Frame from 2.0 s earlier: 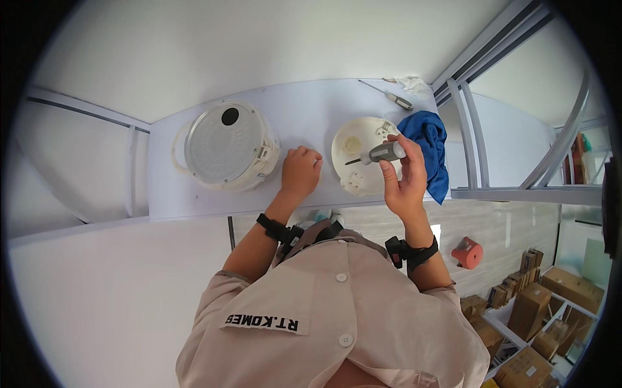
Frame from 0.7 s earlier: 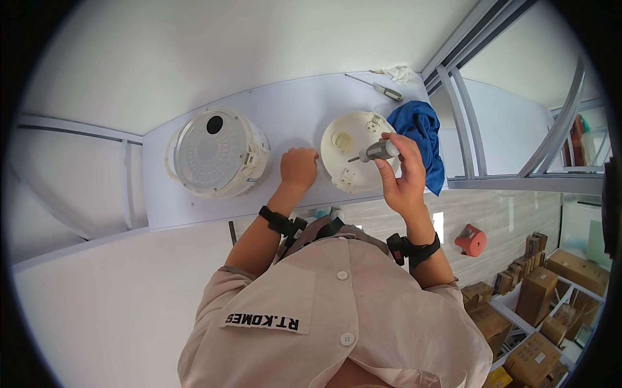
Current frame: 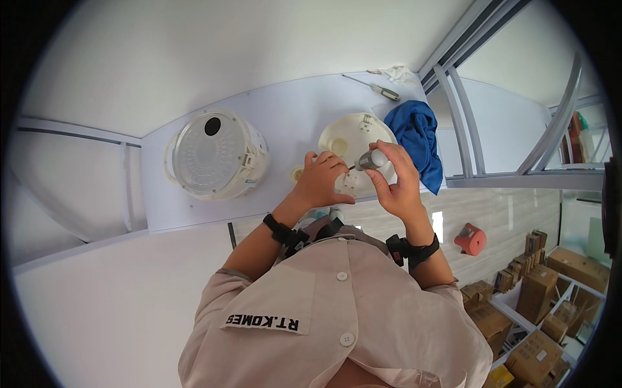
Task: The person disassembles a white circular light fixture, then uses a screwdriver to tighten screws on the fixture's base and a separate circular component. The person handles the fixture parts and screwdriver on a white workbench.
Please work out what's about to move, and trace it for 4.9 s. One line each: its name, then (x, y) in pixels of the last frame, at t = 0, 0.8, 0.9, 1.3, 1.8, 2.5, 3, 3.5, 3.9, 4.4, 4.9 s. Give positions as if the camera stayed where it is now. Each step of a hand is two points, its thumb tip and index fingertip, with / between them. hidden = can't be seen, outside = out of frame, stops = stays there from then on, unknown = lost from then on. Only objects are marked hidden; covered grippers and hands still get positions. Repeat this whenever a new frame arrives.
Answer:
gray-handled screwdriver: (369, 161) (370, 167) (370, 166) (372, 169) (372, 172) (374, 172) (380, 171) (381, 171) (382, 171) (380, 172) (376, 173)
left hand: (349, 201)/(346, 173) (351, 199)/(349, 172) (350, 198)/(349, 176) (353, 198)/(349, 176) (353, 196)/(350, 174) (351, 199)/(361, 162) (341, 187)/(356, 163) stops
right hand: (369, 170)/(374, 141) (367, 176)/(373, 151) (366, 177)/(373, 151) (368, 178)/(374, 154) (369, 180)/(377, 157) (373, 180)/(381, 158) (378, 180)/(389, 158) unknown

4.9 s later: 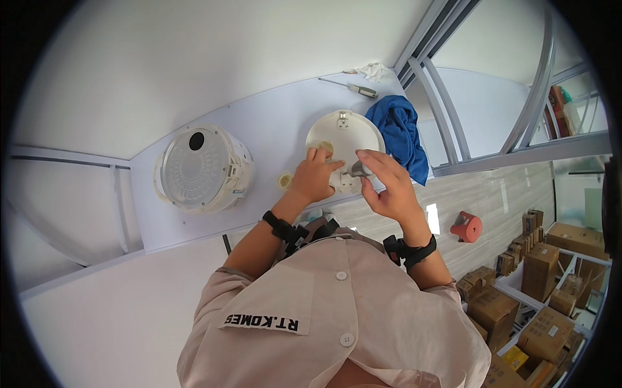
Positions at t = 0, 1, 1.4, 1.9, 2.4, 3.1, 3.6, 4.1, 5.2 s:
gray-handled screwdriver: (360, 170) (358, 164) (360, 162) (359, 162) (353, 166) (352, 164) (357, 167) (360, 164) (344, 159)
right hand: (363, 180)/(358, 154) (349, 176)/(354, 148) (354, 173)/(357, 145) (359, 166)/(358, 142) (351, 173)/(346, 149) (352, 173)/(349, 145) (356, 173)/(356, 148) (356, 171)/(354, 143) (342, 171)/(337, 138)

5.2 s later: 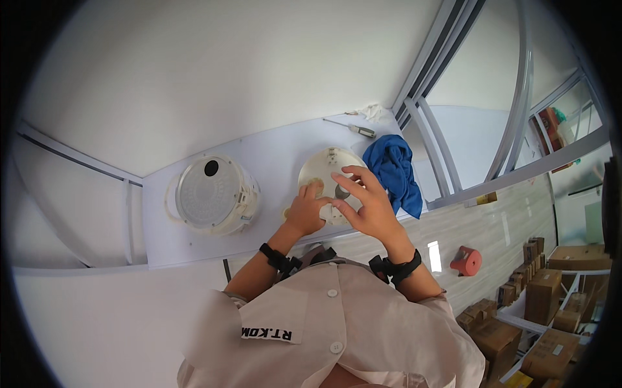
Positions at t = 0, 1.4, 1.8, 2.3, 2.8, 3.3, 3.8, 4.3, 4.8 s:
gray-handled screwdriver: (342, 192) (339, 177) (330, 180) (344, 179) (346, 179) (346, 182) (343, 185) stops
left hand: (322, 218)/(332, 201) (298, 198)/(298, 195) (292, 198)/(293, 194) (298, 197)/(298, 195) (296, 200)/(299, 199) (296, 199)/(299, 197) (310, 196)/(302, 185) (308, 198)/(303, 185) (310, 199)/(307, 182)
right hand: (340, 203)/(336, 173) (341, 183)/(347, 158) (333, 186)/(336, 161) (346, 186)/(352, 163) (348, 186)/(354, 164) (346, 189)/(353, 167) (343, 195)/(349, 171) stops

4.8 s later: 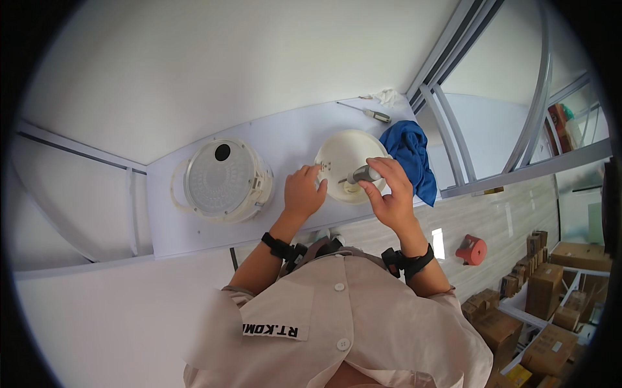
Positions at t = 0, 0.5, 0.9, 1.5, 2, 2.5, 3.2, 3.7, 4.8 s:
gray-handled screwdriver: (363, 175) (363, 175) (364, 173) (360, 174) (357, 174) (356, 173) (354, 176) (341, 174) (339, 165)
left hand: (324, 184)/(320, 167) (327, 181)/(323, 169) (329, 181)/(327, 169) (330, 184)/(331, 177) (332, 185)/(332, 177) (332, 184)/(333, 178) (333, 184)/(334, 177) (332, 184)/(332, 181) (332, 184)/(329, 182)
right hand: (360, 184)/(367, 161) (360, 183)/(368, 159) (360, 181)/(369, 155) (358, 182)/(365, 160) (354, 182)/(362, 160) (352, 181)/(361, 160) (351, 185)/(357, 163) (346, 183)/(336, 159) (337, 176)/(332, 151)

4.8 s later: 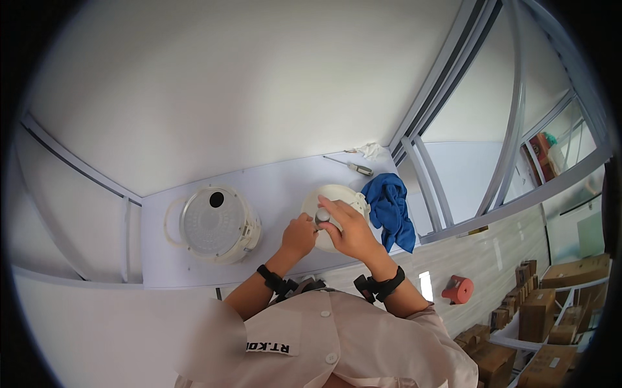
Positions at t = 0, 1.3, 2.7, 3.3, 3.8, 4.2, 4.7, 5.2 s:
gray-handled screwdriver: (322, 217) (323, 222) (327, 224) (332, 224) (334, 221) (333, 221) (331, 218) (340, 213)
right hand: (320, 227)/(316, 205) (325, 228)/(317, 211) (328, 230)/(319, 212) (329, 230)/(324, 210) (333, 228)/(329, 201) (331, 230)/(324, 203) (326, 227)/(326, 193) (337, 219)/(345, 186)

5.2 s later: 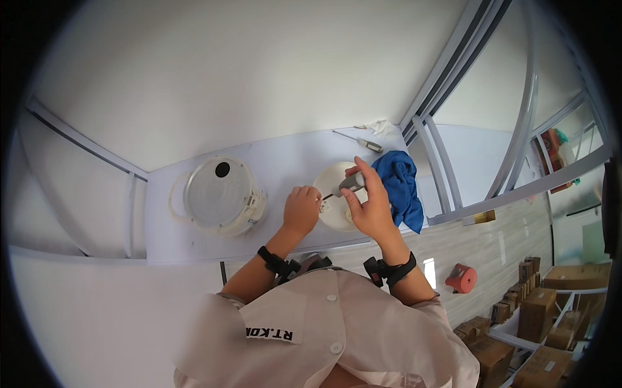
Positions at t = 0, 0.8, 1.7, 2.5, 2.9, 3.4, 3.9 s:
gray-handled screwdriver: (348, 185) (320, 187) (331, 188) (333, 191) (337, 190) stops
left hand: (319, 201)/(317, 196) (298, 207)/(299, 205) (302, 220)/(305, 221) (299, 213)/(300, 215) (299, 213)/(301, 210) (326, 210)/(321, 195) (327, 210)/(324, 202)
right hand: (344, 192)/(353, 158) (316, 194)/(318, 163) (327, 194)/(330, 167) (328, 198)/(332, 171) (332, 197)/(337, 168) (335, 197)/(338, 173) (333, 198)/(338, 176)

